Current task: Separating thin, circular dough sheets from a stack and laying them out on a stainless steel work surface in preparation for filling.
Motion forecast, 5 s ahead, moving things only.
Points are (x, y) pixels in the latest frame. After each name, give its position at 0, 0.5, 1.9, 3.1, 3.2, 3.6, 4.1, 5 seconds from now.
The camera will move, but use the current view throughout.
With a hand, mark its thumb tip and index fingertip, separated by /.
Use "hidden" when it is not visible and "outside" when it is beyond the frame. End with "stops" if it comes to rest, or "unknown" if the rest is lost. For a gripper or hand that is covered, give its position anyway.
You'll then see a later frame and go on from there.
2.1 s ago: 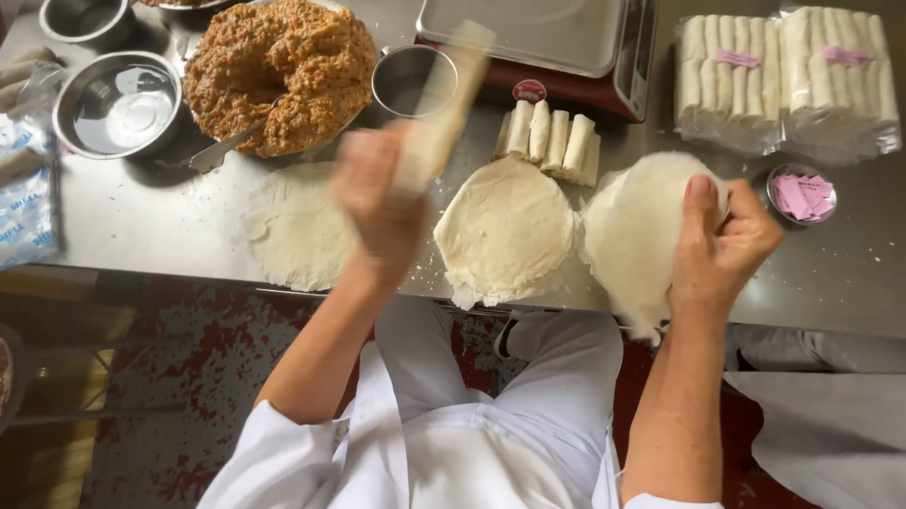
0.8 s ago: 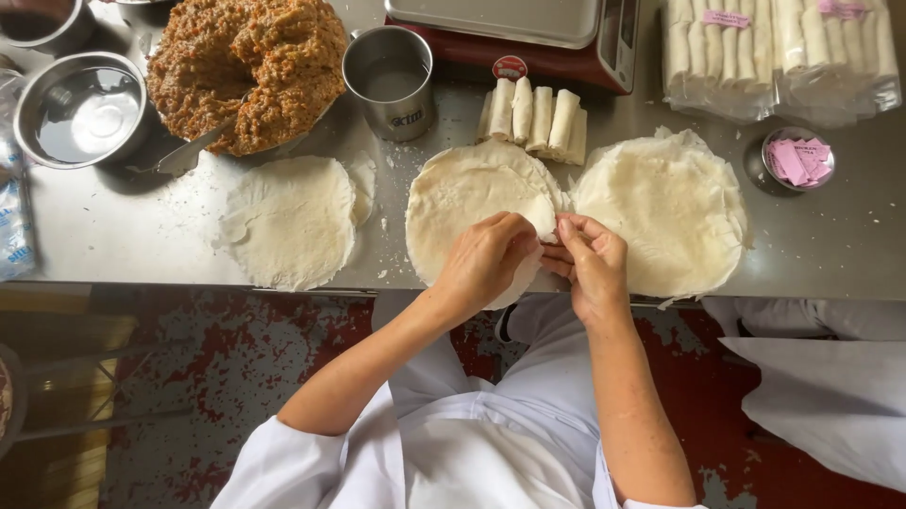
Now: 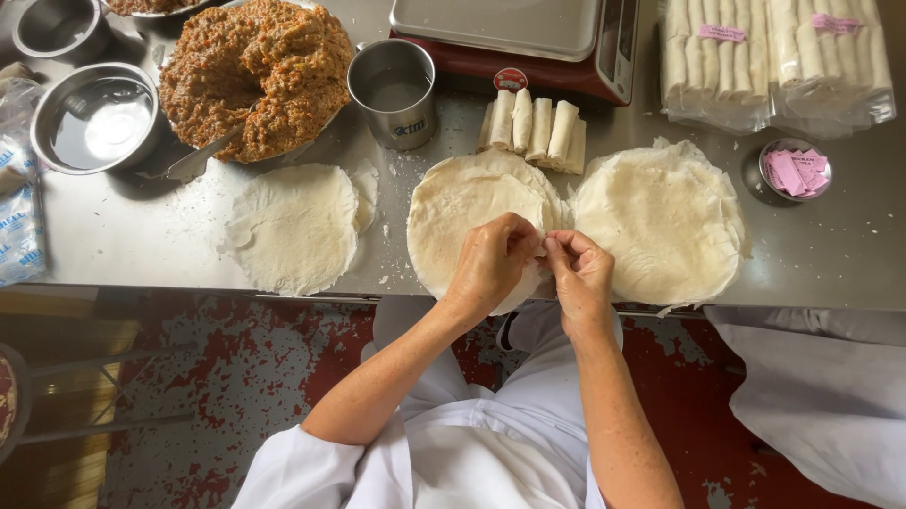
thin round dough sheet: (481, 226) (478, 229) (533, 251) (878, 169) outside (657, 222) (672, 226) (685, 217)
thin round dough sheet: hidden hidden (500, 244) (677, 180) (725, 192) (620, 220) hidden hidden
left hand: (532, 243)/(534, 241) (543, 230)/(523, 226) (491, 203)/(496, 201) (682, 111)/(684, 127) (677, 125)/(683, 132) (591, 170)/(581, 172) (657, 187)/(626, 180) (505, 269)/(500, 280)
right hand: (546, 236)/(542, 236) (521, 253)/(536, 239) (559, 226)/(566, 255) unknown

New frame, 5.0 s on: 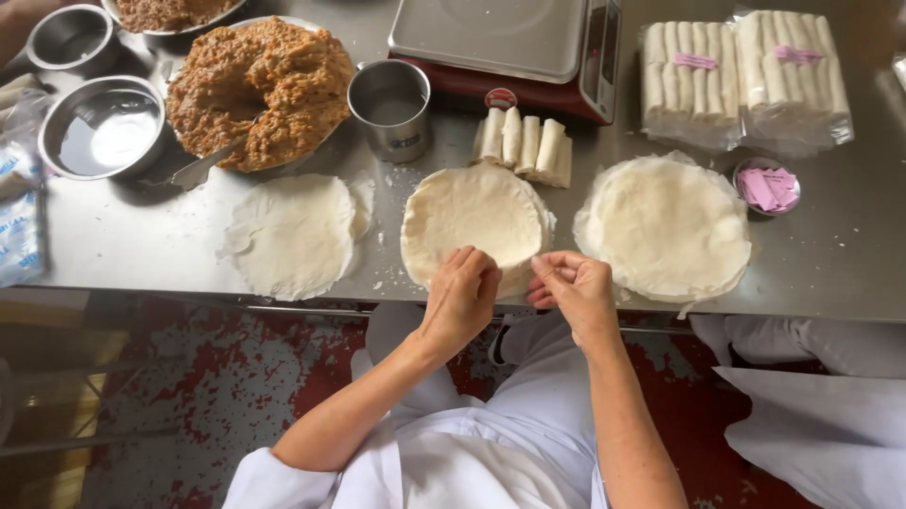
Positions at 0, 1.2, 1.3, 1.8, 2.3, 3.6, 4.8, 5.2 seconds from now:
thin round dough sheet: (474, 219) (489, 233) (485, 234) (480, 233) (480, 229) (485, 227) (467, 211) (408, 148)
left hand: (495, 273)/(490, 284) (489, 243)/(504, 238) (529, 262)/(522, 252) (521, 249)/(516, 253) (523, 246)/(528, 258) (520, 249)/(513, 251) (429, 218)/(436, 207) (370, 173)/(378, 149)
right hand: (536, 253)/(535, 264) (556, 237)/(540, 231) (559, 244)/(547, 239) (537, 243)/(530, 248) (524, 245)/(533, 246) (534, 243)/(525, 266) (478, 241)/(500, 203) (470, 244)/(485, 202)

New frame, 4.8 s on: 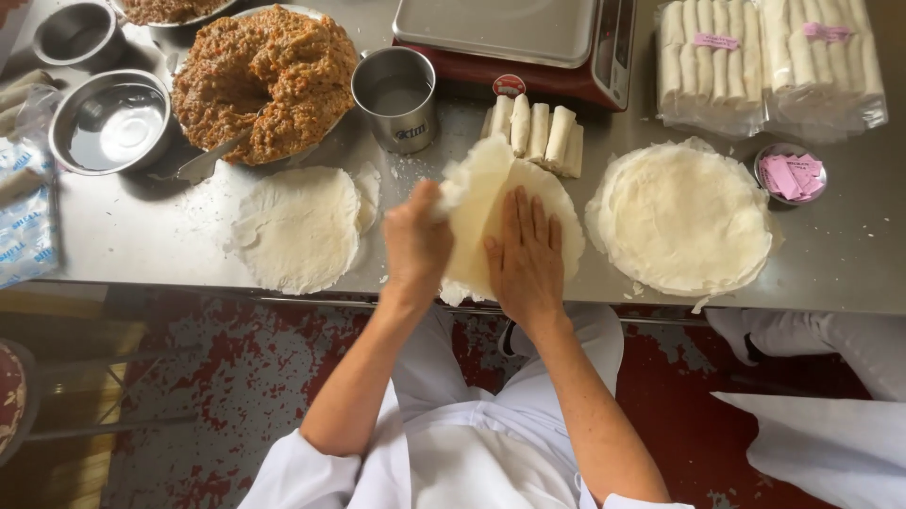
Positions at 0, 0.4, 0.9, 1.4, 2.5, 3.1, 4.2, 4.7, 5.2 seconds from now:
thin round dough sheet: (477, 205) (416, 140) (485, 218) (499, 223) (518, 256) (483, 173) (516, 238) (503, 218) (514, 222)
thin round dough sheet: hidden hidden hidden hidden hidden (579, 209) (654, 217) stops
left hand: (438, 212)/(445, 201) (377, 167)/(385, 143) (504, 276)/(509, 275) (486, 234)/(485, 232) (528, 204)/(524, 203) (432, 153)/(438, 163) (514, 175)/(515, 179) (566, 270)/(553, 238) (528, 233)/(529, 230)
right hand: (487, 235)/(510, 196) (479, 238)/(494, 196) (553, 235)/(549, 227) (548, 247)/(548, 237) (564, 217)/(559, 221) (639, 209)/(621, 226) (569, 233)/(562, 234) (576, 240)/(569, 246) (586, 250)/(577, 265)

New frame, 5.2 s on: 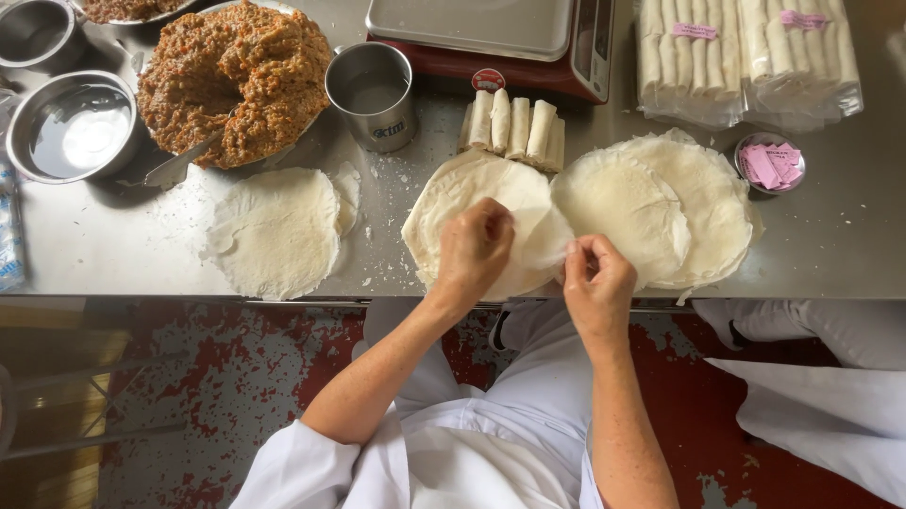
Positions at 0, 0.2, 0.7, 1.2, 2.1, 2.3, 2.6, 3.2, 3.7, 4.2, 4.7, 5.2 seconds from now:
thin round dough sheet: (498, 219) (511, 219) (505, 259) (507, 236) (490, 219) (466, 201) (573, 218) (591, 237) (570, 228) (466, 243) (471, 214) (493, 228)
thin round dough sheet: hidden hidden hidden hidden (593, 238) (633, 238) (770, 294) (892, 125) (664, 206) stops
left hand: (513, 230)/(514, 227) (535, 239)/(530, 226) (532, 228)/(526, 226) (484, 193)/(487, 188) (435, 162)/(447, 168) (394, 149)/(402, 156) (586, 113)/(584, 135) (567, 177)/(557, 160) (556, 167)/(560, 148) (499, 153)/(514, 147) (530, 262)/(519, 242) (459, 201)/(506, 207)
right hand: (571, 246)/(562, 261) (547, 237)/(548, 241) (550, 237)/(544, 240) (574, 209)/(574, 230) (651, 203)/(633, 225) (719, 218)/(700, 239) (894, 249)/(863, 279) (826, 157)/(812, 156) (605, 233)/(624, 194) (535, 220)/(537, 224) (555, 223)/(543, 224) (508, 247)/(513, 238)

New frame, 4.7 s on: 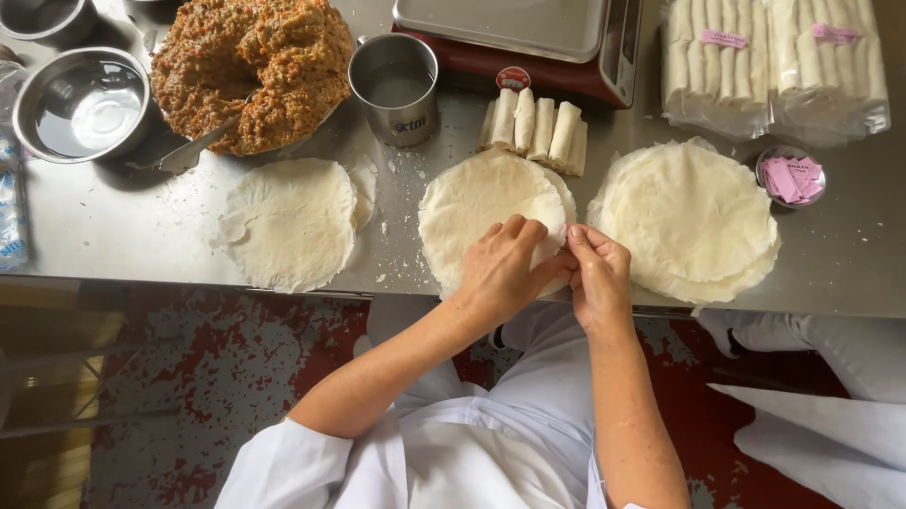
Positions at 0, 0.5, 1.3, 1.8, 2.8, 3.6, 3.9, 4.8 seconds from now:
thin round dough sheet: (491, 215) (515, 230) (494, 216) (492, 225) (509, 253) (511, 253) (507, 256) (506, 217)
left hand: (550, 266)/(539, 246) (490, 203)/(538, 211) (536, 250)/(531, 253) (524, 285)/(520, 291) (527, 245)/(515, 249) (486, 211)/(487, 208) (535, 226)/(517, 210) (461, 189)/(473, 172)
right hand: (575, 228)/(562, 229) (529, 251)/(536, 242) (548, 241)/(542, 241) (556, 232)/(556, 235) (546, 243)/(541, 247) (555, 244)/(558, 234) (541, 228)/(544, 241) (634, 213)/(615, 226)

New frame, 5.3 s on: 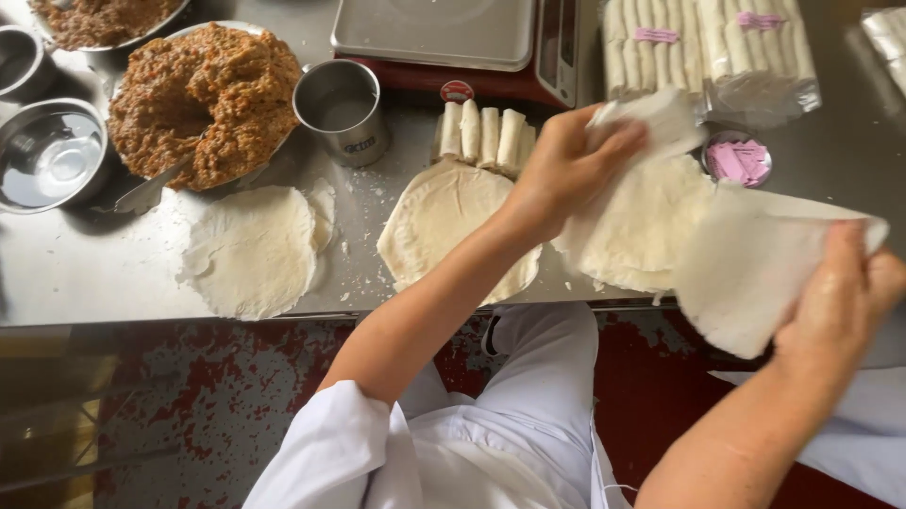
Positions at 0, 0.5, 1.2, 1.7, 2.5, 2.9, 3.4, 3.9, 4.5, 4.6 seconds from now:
thin round dough sheet: (630, 163) (605, 231) hidden hidden hidden hidden hidden hidden hidden hidden
thin round dough sheet: (750, 269) (659, 201) (638, 209) (655, 210) (639, 215) stops
thin round dough sheet: (450, 226) (450, 226) (450, 226) (450, 226) (457, 236) (457, 229) (455, 232) (459, 233) (474, 231) (480, 238)
left hand: (634, 135)/(638, 144) (563, 207)/(571, 178) (650, 277)/(647, 262) (616, 178)/(617, 189) (500, 294)/(498, 287) (489, 283)/(489, 285) (504, 259)/(498, 260) (496, 250)/(502, 254) (475, 248)/(476, 248) (490, 250)/(486, 249)
right hand: (846, 217)/(833, 221) (729, 173)/(752, 210) (728, 250)/(727, 228) (698, 234)/(701, 234) (540, 261)/(541, 255) (536, 244)/(530, 255) (518, 252)/(507, 254) (522, 255)/(514, 263) (526, 272)/(532, 278) (521, 254)/(527, 263)

